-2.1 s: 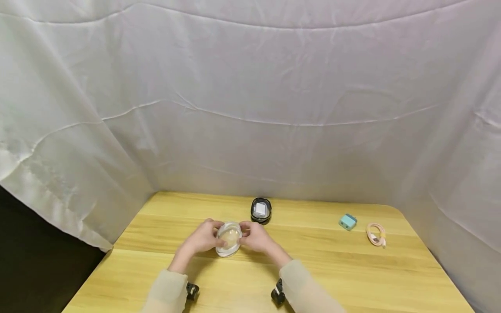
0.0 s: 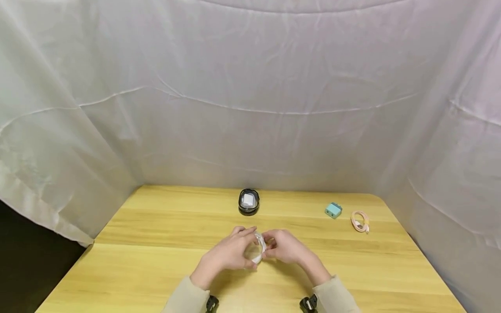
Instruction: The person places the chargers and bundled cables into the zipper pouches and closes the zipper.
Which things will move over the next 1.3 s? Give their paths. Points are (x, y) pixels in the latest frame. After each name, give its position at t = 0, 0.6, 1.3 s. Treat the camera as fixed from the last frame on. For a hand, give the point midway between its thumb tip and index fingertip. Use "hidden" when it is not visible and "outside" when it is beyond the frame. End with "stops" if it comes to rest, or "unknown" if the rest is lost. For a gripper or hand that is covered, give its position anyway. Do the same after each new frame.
left hand: (259, 258) (257, 255) (255, 248)

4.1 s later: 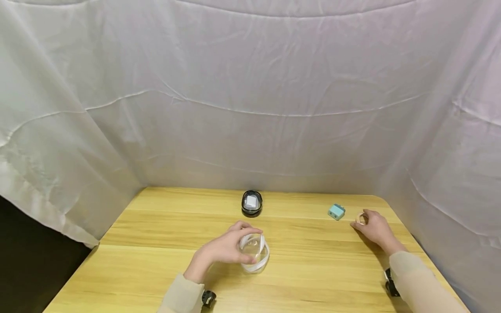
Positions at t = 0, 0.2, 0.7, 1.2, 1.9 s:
coiled pink cable: (362, 221) (363, 221) (357, 217) (339, 215) (306, 221)
right hand: (359, 216) (359, 218) (354, 215) (336, 212) (304, 218)

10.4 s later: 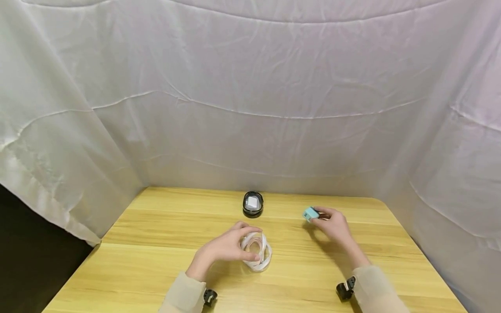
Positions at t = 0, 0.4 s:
teal charger: (312, 214) (297, 214)
right hand: (314, 213) (300, 214)

